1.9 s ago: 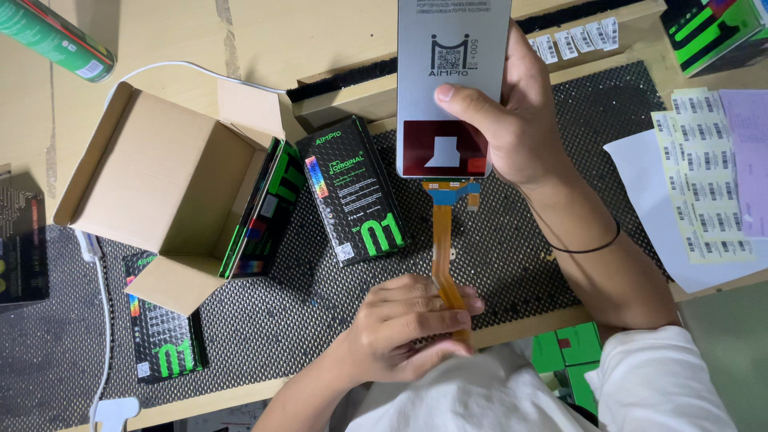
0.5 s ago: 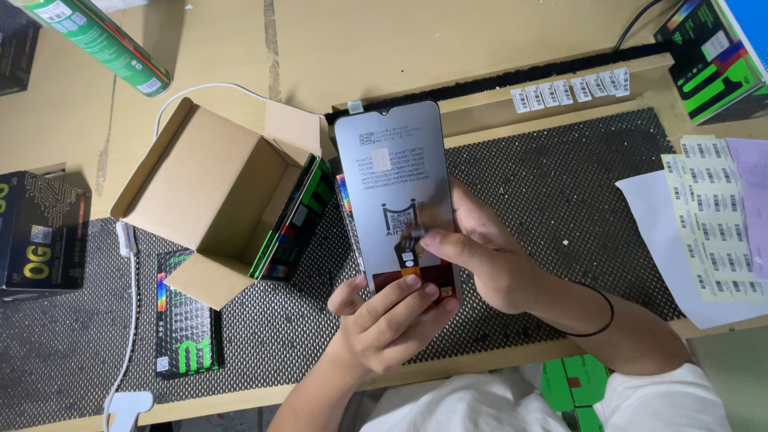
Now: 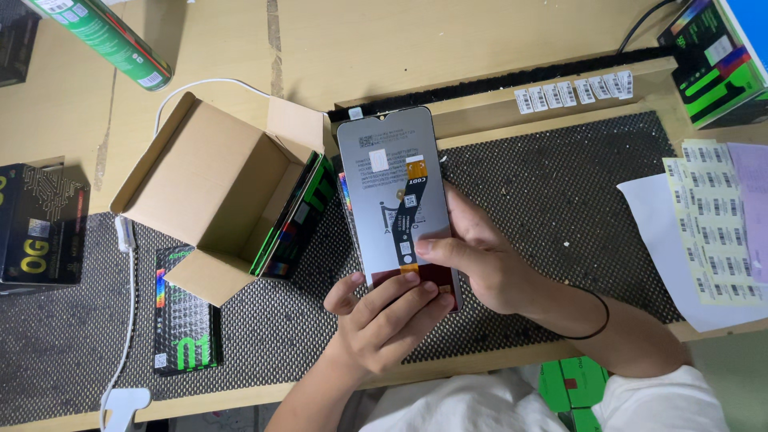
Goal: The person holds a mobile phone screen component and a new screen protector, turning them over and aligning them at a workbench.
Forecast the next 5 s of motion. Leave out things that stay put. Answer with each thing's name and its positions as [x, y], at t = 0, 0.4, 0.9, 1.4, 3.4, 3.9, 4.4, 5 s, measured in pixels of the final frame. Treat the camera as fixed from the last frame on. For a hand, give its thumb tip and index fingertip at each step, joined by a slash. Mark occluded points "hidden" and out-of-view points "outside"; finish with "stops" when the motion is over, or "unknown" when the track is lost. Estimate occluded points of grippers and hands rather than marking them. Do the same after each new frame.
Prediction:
phone screen with orange flex cable: [397, 208] [386, 222] [365, 256] [401, 198] [353, 185] [365, 195] [360, 194] [361, 186]
clear AIMPro protective film: hidden hidden hidden hidden [490, 301] [486, 327] [475, 325] [379, 277]
left hand: [441, 303]/[447, 301] [423, 309]/[436, 305] [363, 298]/[375, 292] [369, 314]/[374, 250] [399, 271]/[337, 220] [406, 275]/[352, 231] [403, 274]/[348, 227] [389, 263]/[342, 215]
right hand: [421, 245]/[396, 193] [409, 251]/[379, 208] [382, 248]/[390, 280] [422, 250]/[414, 151] [648, 288]/[651, 275] [596, 361]/[595, 366] [587, 354]/[584, 351] [407, 393]/[409, 379]

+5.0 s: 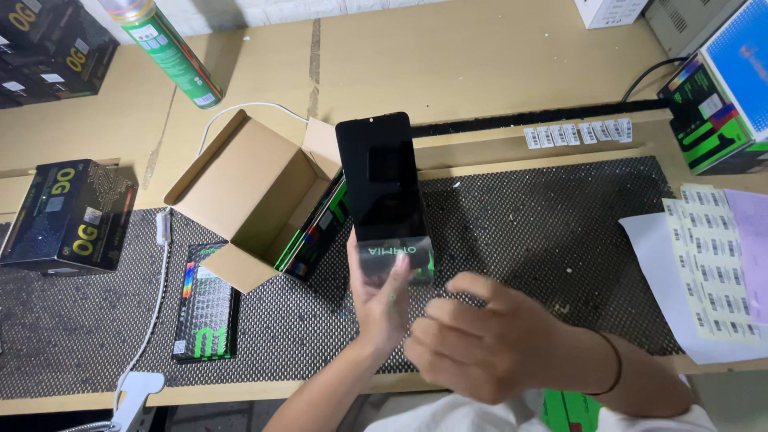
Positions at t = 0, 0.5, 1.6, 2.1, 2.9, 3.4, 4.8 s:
phone screen with orange flex cable: [385, 196] [402, 194] [430, 202] [410, 194] [444, 207] [445, 235] [425, 177]
clear AIMPro protective film: [396, 270] [365, 299] [432, 200] [410, 193] [444, 207] [445, 235] hidden
left hand: [404, 264]/[365, 221] [396, 248]/[381, 219] [399, 269]/[399, 233] [384, 263]/[383, 222] [398, 269]/[407, 231] [383, 256]/[412, 235] [419, 271]/[439, 281]
right hand: [415, 359]/[417, 351] [277, 412]/[305, 394] [518, 111]/[522, 114] [433, 270]/[399, 278] [487, 144]/[462, 140] [497, 192]/[493, 188] [425, 138]/[453, 58]

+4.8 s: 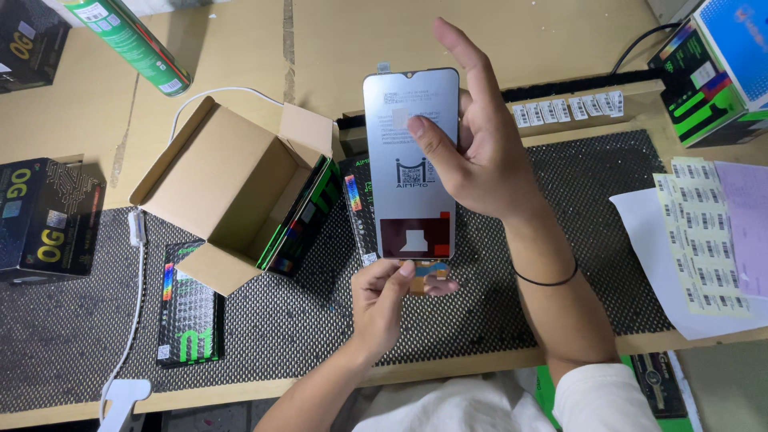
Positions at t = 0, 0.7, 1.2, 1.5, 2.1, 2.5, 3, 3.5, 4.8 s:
phone screen with orange flex cable: [413, 164] [399, 168] [470, 126] [513, 92] [474, 111] [471, 111] [421, 183] [418, 203] [429, 224]
left hand: [410, 265]/[432, 274] [432, 267]/[428, 273] [442, 296]/[425, 241] [469, 323]/[477, 291] [480, 369]/[486, 327] [479, 362]/[487, 328] [376, 269]/[355, 232] [422, 238]/[420, 209] [434, 261]/[426, 242]
right hand: [412, 121]/[439, 28] [401, 130]/[431, 39] [484, 71]/[532, 14] [528, 39]/[548, 21] [481, 57]/[490, 71] [488, 69]/[513, 107] [421, 152]/[423, 104] [508, 125]/[510, 101] [439, 239]/[456, 228]

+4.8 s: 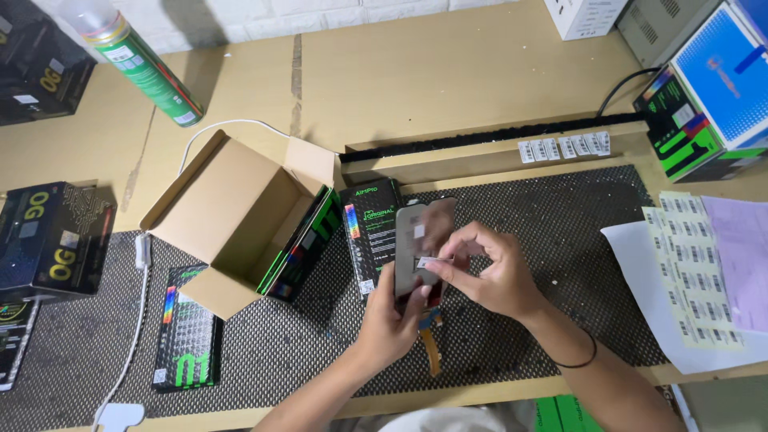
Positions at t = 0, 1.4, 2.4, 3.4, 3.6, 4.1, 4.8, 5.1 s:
phone screen with orange flex cable: [421, 254] [467, 207] [528, 165] [493, 183] [472, 195] hidden hidden hidden
small barcode sticker: [428, 263] [468, 202] [536, 163] [500, 181] [468, 199] hidden hidden hidden
black and green AIMPro sleeve: [372, 235] [373, 241] [392, 248] [405, 267] [408, 265] [386, 250] [238, 220] [277, 221]
black and green AIMPro sleeve: hidden hidden [371, 204] [371, 204] [371, 204] [371, 204] [371, 204] [373, 243]
left hand: [426, 290]/[418, 271] [365, 251]/[347, 222] [420, 291]/[353, 209] [425, 285]/[380, 221] [429, 288]/[375, 221] [402, 281]/[358, 218] [261, 256]/[250, 216] [285, 254]/[274, 218]
right hand: [430, 269]/[446, 259] [479, 206]/[524, 140] [548, 174]/[614, 143] [508, 189]/[574, 141] [491, 199]/[520, 160] [431, 251]/[432, 218] [405, 251]/[410, 224] [407, 254]/[410, 237]

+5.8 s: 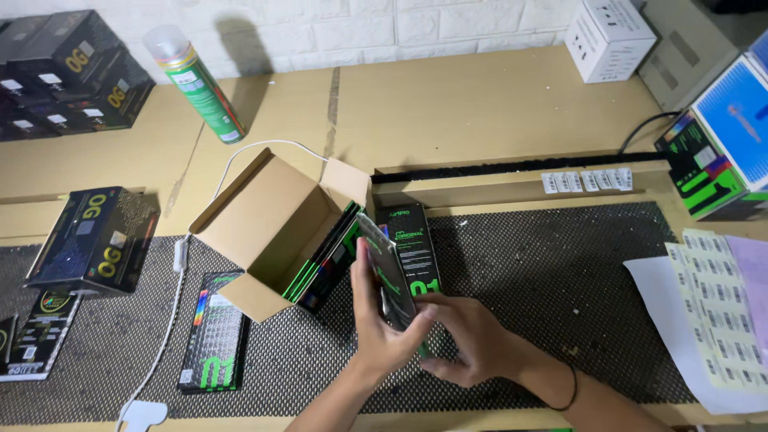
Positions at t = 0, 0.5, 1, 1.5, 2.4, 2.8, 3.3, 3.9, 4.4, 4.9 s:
black and green AIMPro sleeve: [390, 278] [447, 280] [438, 266] [417, 265] [410, 266] stops
phone screen with orange flex cable: hidden hidden [538, 203] [477, 292] [473, 249] [483, 249] [484, 249] [476, 249] [467, 252] [504, 227]
left hand: [432, 308]/[358, 241] [441, 310]/[442, 264] [448, 304]/[431, 261] [420, 313]/[427, 266] [463, 329]/[465, 342] [455, 324]/[471, 346] [468, 327]/[472, 336] [474, 330]/[466, 343] [472, 340]/[465, 340] [463, 328]/[481, 320]
right hand: [422, 354]/[416, 314] [489, 273]/[474, 264] [600, 188]/[589, 195] [508, 261]/[500, 260] [472, 280]/[477, 227] [476, 281]/[490, 230] [474, 283]/[493, 228] [468, 282]/[485, 232] [466, 273]/[471, 230] [497, 251]/[510, 208]

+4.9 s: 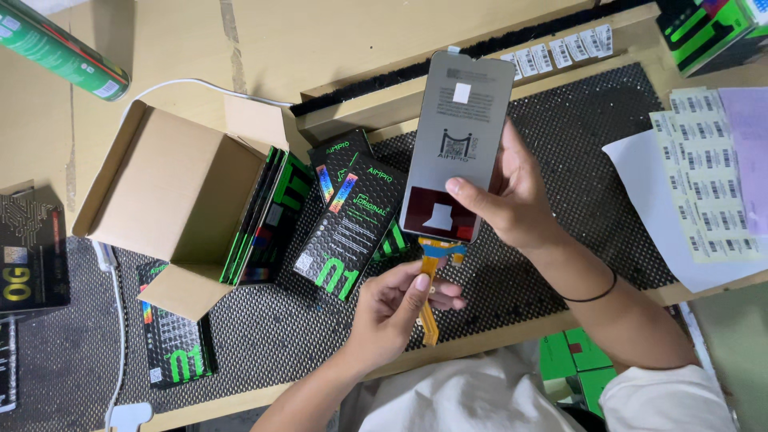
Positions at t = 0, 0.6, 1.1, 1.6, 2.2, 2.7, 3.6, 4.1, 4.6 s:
phone screen with orange flex cable: [457, 146] [466, 127] [447, 142] [443, 142] [434, 162] [401, 220] [406, 230] [371, 273] [372, 279]
left hand: [426, 282]/[447, 264] [467, 334]/[472, 320] [458, 362]/[464, 334] [451, 358]/[460, 334] [442, 405]/[461, 372] [436, 328]/[432, 337] [426, 319]/[441, 321] [384, 325]/[378, 323] [399, 338]/[377, 307]
right hand: [452, 182]/[462, 117] [459, 153]/[469, 95] [445, 165]/[450, 108] [446, 164]/[449, 108] [436, 195]/[437, 128] [422, 250]/[407, 176] [440, 276]/[428, 183] [400, 280]/[374, 231] [399, 276]/[372, 271]

